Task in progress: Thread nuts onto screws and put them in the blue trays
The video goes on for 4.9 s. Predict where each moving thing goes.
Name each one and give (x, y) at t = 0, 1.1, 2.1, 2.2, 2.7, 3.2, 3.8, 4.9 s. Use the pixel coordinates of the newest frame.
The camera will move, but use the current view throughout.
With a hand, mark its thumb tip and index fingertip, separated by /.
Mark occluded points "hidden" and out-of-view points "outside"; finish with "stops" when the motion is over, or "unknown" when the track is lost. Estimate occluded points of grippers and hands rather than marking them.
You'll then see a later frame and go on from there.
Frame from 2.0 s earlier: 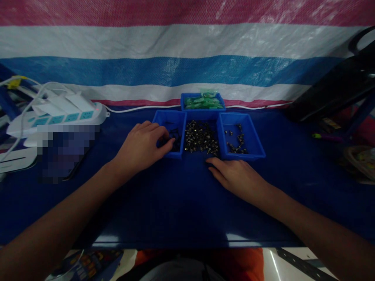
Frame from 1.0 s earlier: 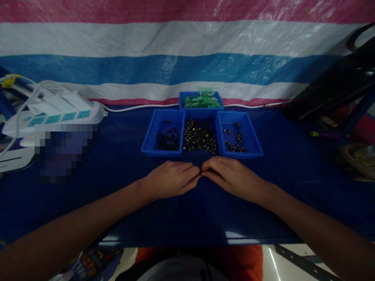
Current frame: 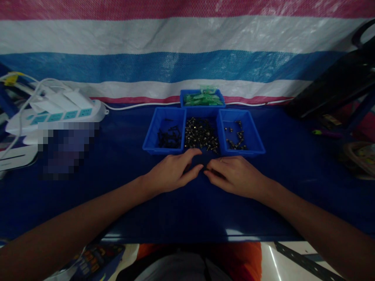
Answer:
left hand: (200, 169)/(200, 157) (197, 172)/(194, 175) (199, 171)/(199, 168) (199, 173)/(198, 170) (198, 173)/(194, 173) (201, 175)/(204, 172) (199, 175)/(202, 172) (202, 179)/(201, 175)

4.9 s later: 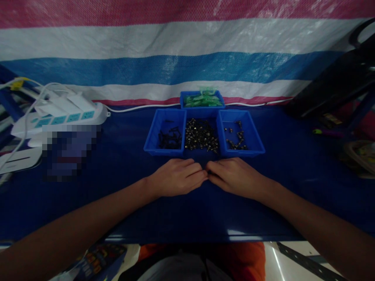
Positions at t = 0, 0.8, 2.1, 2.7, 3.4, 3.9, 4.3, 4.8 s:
left hand: (203, 179)/(202, 175) (199, 173)/(194, 171) (198, 170)/(198, 166) (197, 174)/(195, 174) (199, 185)/(199, 188) (204, 174)/(202, 173) (197, 173)/(199, 172) (198, 176)/(194, 178)
right hand: (210, 176)/(213, 177) (211, 174)/(206, 173) (209, 170)/(208, 169) (208, 172)/(212, 173) (210, 182)/(210, 181) (198, 178)/(204, 179) (199, 172)/(205, 179) (206, 172)/(204, 174)

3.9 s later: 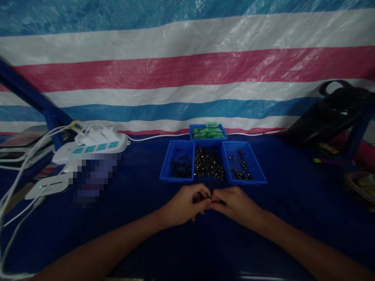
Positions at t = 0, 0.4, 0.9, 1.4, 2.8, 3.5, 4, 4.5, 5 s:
left hand: (212, 203)/(210, 201) (206, 201)/(207, 200) (207, 205)/(202, 206) (206, 204)/(203, 203) (207, 204)/(204, 204) (207, 201)/(206, 200) (209, 204)/(209, 198) (207, 202)/(208, 200) (207, 200)/(204, 200)
right hand: (207, 206)/(212, 207) (207, 200)/(213, 207) (214, 200)/(212, 203) (213, 204)/(213, 205) (217, 204)/(214, 205) (215, 201)/(214, 200) (215, 201)/(215, 203) (213, 205)/(212, 203) (216, 199)/(213, 198)

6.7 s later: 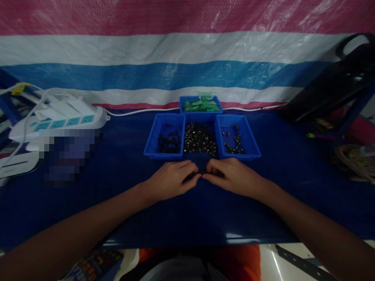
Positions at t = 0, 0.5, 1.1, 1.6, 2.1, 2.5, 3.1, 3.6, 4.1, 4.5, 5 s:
left hand: (198, 177)/(195, 176) (197, 177)/(196, 174) (200, 182)/(201, 177) (197, 178)/(199, 176) (197, 178)/(201, 174) (197, 176)/(200, 172) (199, 178)/(199, 177) (199, 178)/(204, 175) (198, 176)/(199, 173) (199, 177)/(199, 175) (200, 184)/(201, 180)
right hand: (206, 178)/(209, 176) (207, 176)/(207, 178) (206, 178)/(208, 183) (205, 179)/(209, 181) (206, 177)/(208, 180) (208, 177)/(212, 180) (208, 178)/(211, 181) (206, 177)/(209, 181) (205, 179)/(208, 178) (208, 176)/(207, 175) (207, 181)/(209, 184)

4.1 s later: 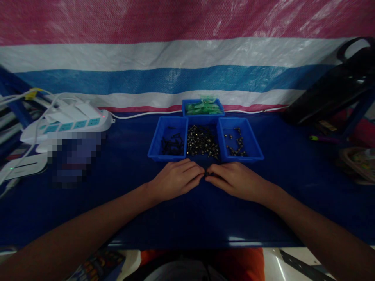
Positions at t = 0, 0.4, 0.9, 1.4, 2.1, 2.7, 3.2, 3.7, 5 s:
left hand: (201, 178)/(202, 175) (202, 179)/(202, 177) (204, 186)/(204, 182) (201, 179)/(199, 178) (201, 177)/(197, 175) (204, 184)/(208, 178) (202, 176)/(206, 168) (204, 184)/(208, 180) (202, 178)/(199, 177)
right hand: (209, 181)/(211, 180) (211, 178)/(210, 178) (210, 183)/(212, 186) (210, 180)/(212, 181) (212, 178)/(208, 175) (208, 179)/(212, 183) (209, 179)/(209, 180) (209, 180)/(209, 183) (211, 179)/(206, 174)

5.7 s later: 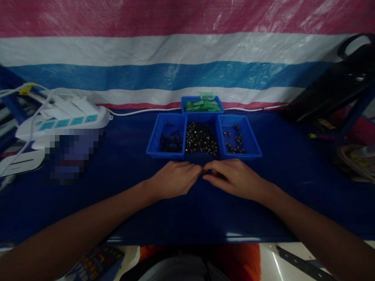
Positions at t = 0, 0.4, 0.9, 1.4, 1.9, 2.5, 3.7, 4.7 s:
small black screw: (204, 172) (207, 171) (212, 168) hidden hidden hidden hidden hidden
small dark metal nut: (207, 172) (209, 171) (214, 168) hidden hidden hidden hidden hidden
small black screw: hidden hidden hidden (179, 140) hidden hidden hidden (202, 168)
small dark metal nut: hidden hidden hidden hidden hidden (211, 161) (213, 165) (204, 168)
left hand: (198, 176)/(196, 177) (200, 175)/(200, 171) (196, 173)/(197, 171) (177, 144)/(174, 145) (191, 168)/(191, 162) (200, 179)/(193, 178) (201, 179)/(195, 177) (197, 174)/(199, 171)
right hand: (207, 180)/(204, 173) (210, 176)/(209, 176) (210, 173)/(209, 172) (207, 173)/(202, 159) (208, 167)/(208, 149) (213, 165)/(209, 160) (216, 171)/(216, 173) (206, 173)/(204, 176)

